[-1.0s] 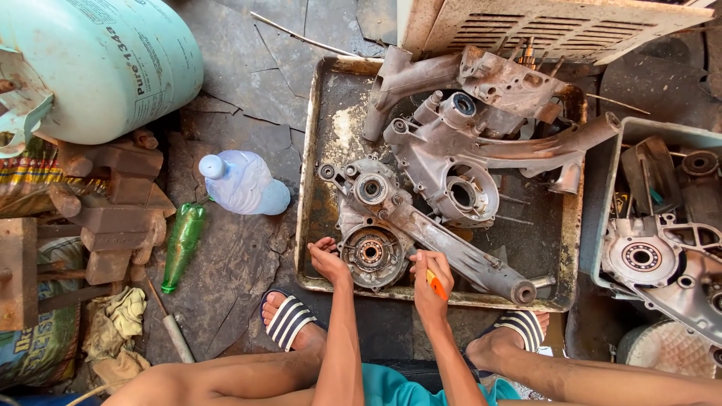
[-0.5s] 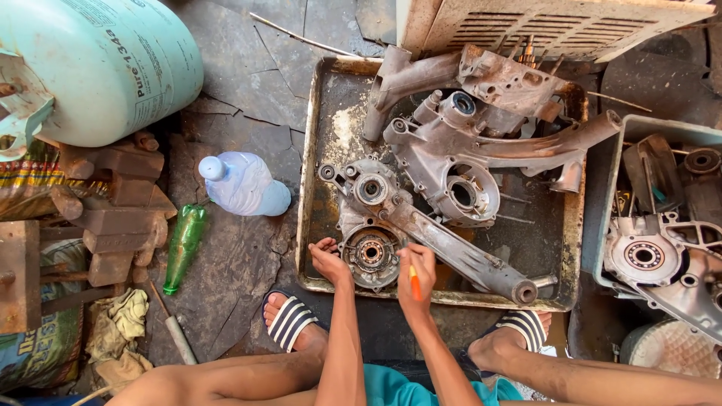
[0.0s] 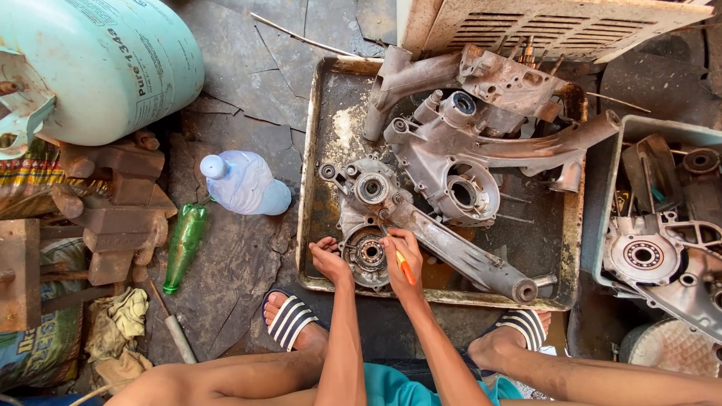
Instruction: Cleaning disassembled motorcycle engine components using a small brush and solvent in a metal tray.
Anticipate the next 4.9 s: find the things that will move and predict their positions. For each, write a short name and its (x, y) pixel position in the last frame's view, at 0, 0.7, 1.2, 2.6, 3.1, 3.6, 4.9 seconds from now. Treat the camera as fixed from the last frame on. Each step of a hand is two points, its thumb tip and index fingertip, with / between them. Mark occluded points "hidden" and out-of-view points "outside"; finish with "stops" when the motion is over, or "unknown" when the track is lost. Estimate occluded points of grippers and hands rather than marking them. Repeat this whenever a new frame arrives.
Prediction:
small brush with orange handle: (398, 256) (409, 262) (428, 264) (424, 302) (414, 307) (420, 304) (414, 308)
right hand: (389, 239)/(380, 241) (399, 237)/(389, 244) (418, 244)/(409, 257) (416, 279)/(408, 289) (406, 288)/(397, 309) (413, 286)/(404, 303) (406, 292)/(395, 305)

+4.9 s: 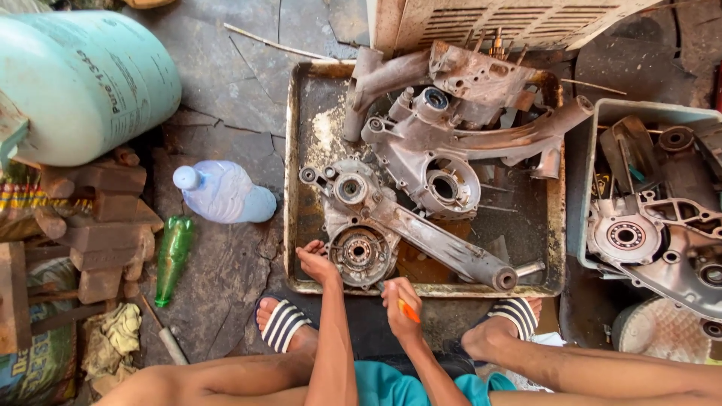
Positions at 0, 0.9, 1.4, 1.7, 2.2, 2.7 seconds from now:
small brush with orange handle: (400, 303) (425, 282) (419, 282) (419, 277) (419, 277) (417, 285)
right hand: (392, 288)/(382, 301) (428, 264)/(409, 274) (411, 261)/(397, 270) (415, 259)/(401, 264) (416, 260)/(403, 265) (412, 267)/(401, 274)

